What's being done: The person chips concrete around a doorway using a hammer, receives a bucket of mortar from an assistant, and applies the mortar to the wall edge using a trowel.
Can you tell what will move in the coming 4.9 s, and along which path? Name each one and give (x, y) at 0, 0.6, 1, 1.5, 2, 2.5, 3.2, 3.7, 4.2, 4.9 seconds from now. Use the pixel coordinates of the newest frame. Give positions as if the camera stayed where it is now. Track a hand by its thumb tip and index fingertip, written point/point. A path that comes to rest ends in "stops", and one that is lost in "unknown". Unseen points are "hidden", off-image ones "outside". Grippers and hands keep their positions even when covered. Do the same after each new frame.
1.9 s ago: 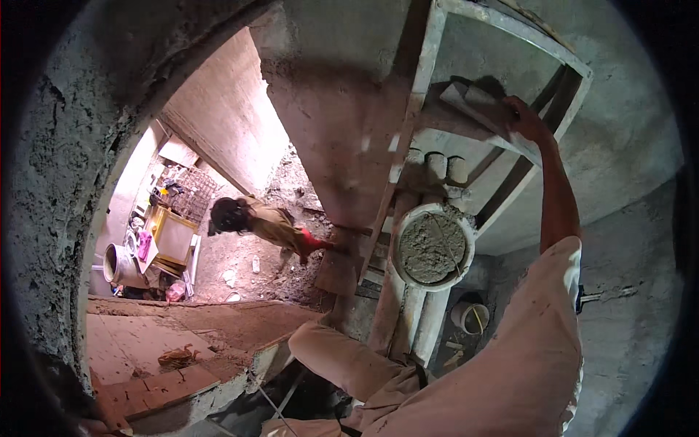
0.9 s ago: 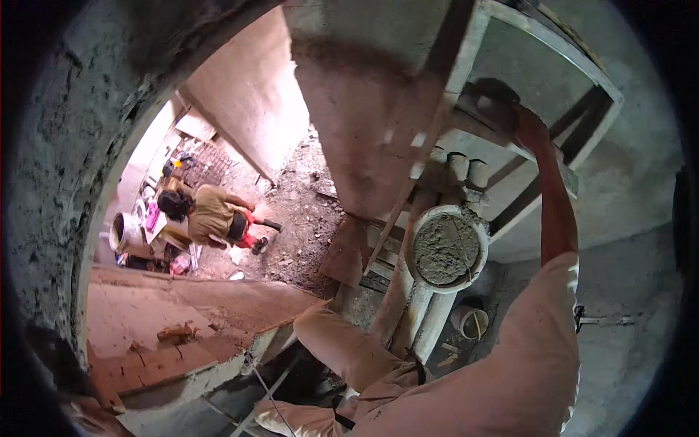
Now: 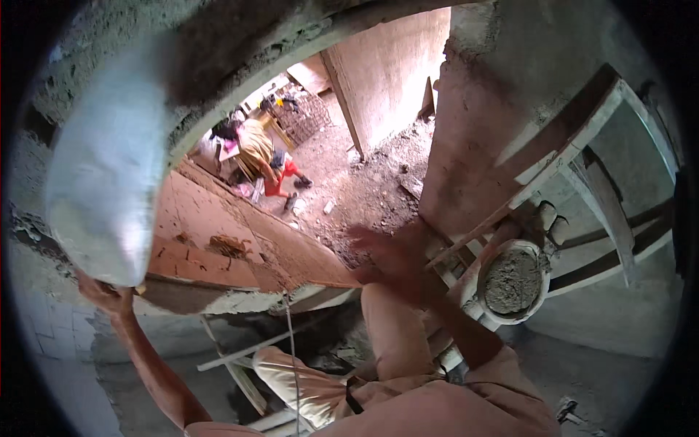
pointed steel trowel with wooden handle: (107, 186) (286, 184) (462, 277) (460, 203) (330, 57) (525, 40) (386, 34) (545, 28) (510, 43) (599, 68)
left hand: (115, 260)/(86, 246) (150, 238)/(113, 212) (118, 227)/(110, 224) (131, 240)/(130, 238) (133, 243)/(133, 243) (136, 240)/(134, 240) (135, 244)/(135, 244) (141, 244)/(138, 248) (128, 254)/(128, 241) (119, 260)/(129, 260)
right hand: (352, 273)/(351, 226) (186, 198)/(173, 192) (447, 276)/(462, 263) (471, 285)/(488, 257) (428, 138)/(435, 88) (573, 124)/(585, 100) (468, 100)/(471, 59) (588, 88)/(595, 81) (538, 92)/(557, 96) (610, 124)/(621, 118)

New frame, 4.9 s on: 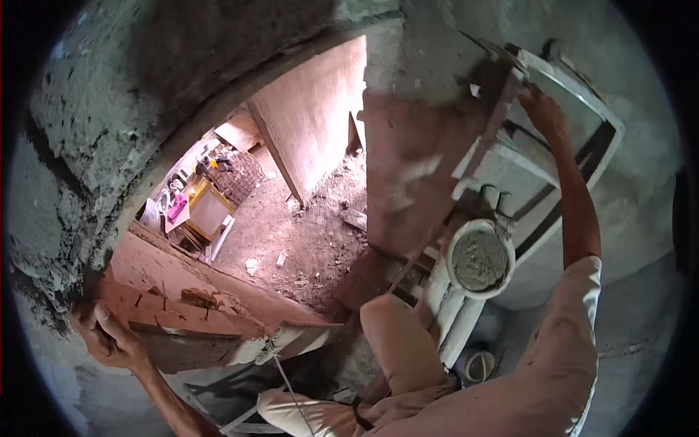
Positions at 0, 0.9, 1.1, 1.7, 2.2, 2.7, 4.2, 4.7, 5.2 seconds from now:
pointed steel trowel with wooden handle: (494, 52) (410, 27) (425, 39) (393, 36) (439, 44) (380, 57) (225, 127) (180, 104) (210, 78)
left hand: (98, 302)/(108, 307) (97, 337)/(94, 329) (98, 343)/(93, 333) (94, 316)/(104, 323) (100, 318)/(106, 318) (110, 296)/(114, 297) (106, 300)/(90, 291) (110, 286)/(110, 281) (111, 285)/(111, 283)
right hand: (513, 93)/(523, 85) (424, 55)/(432, 51) (441, 66)/(448, 60) (420, 62)/(421, 53) (447, 75)/(454, 67) (434, 101)/(430, 78) (326, 181)/(321, 151) (245, 182)/(253, 141) (244, 159)/(260, 131)

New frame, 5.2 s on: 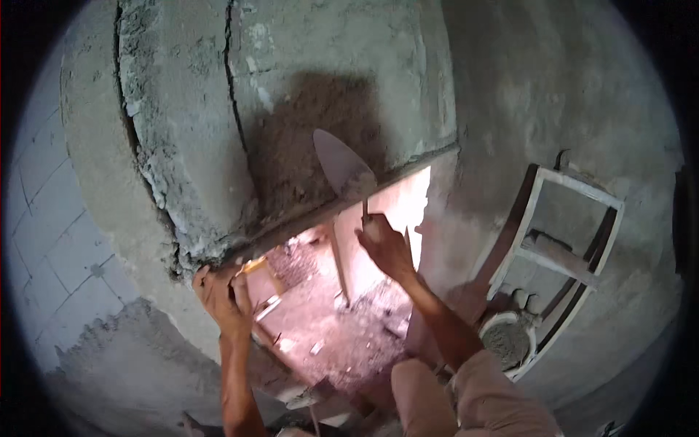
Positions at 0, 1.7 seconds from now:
left hand: (238, 268)/(239, 267) (355, 336)/(352, 324)
right hand: (360, 228)/(372, 214) (472, 180)/(476, 170)

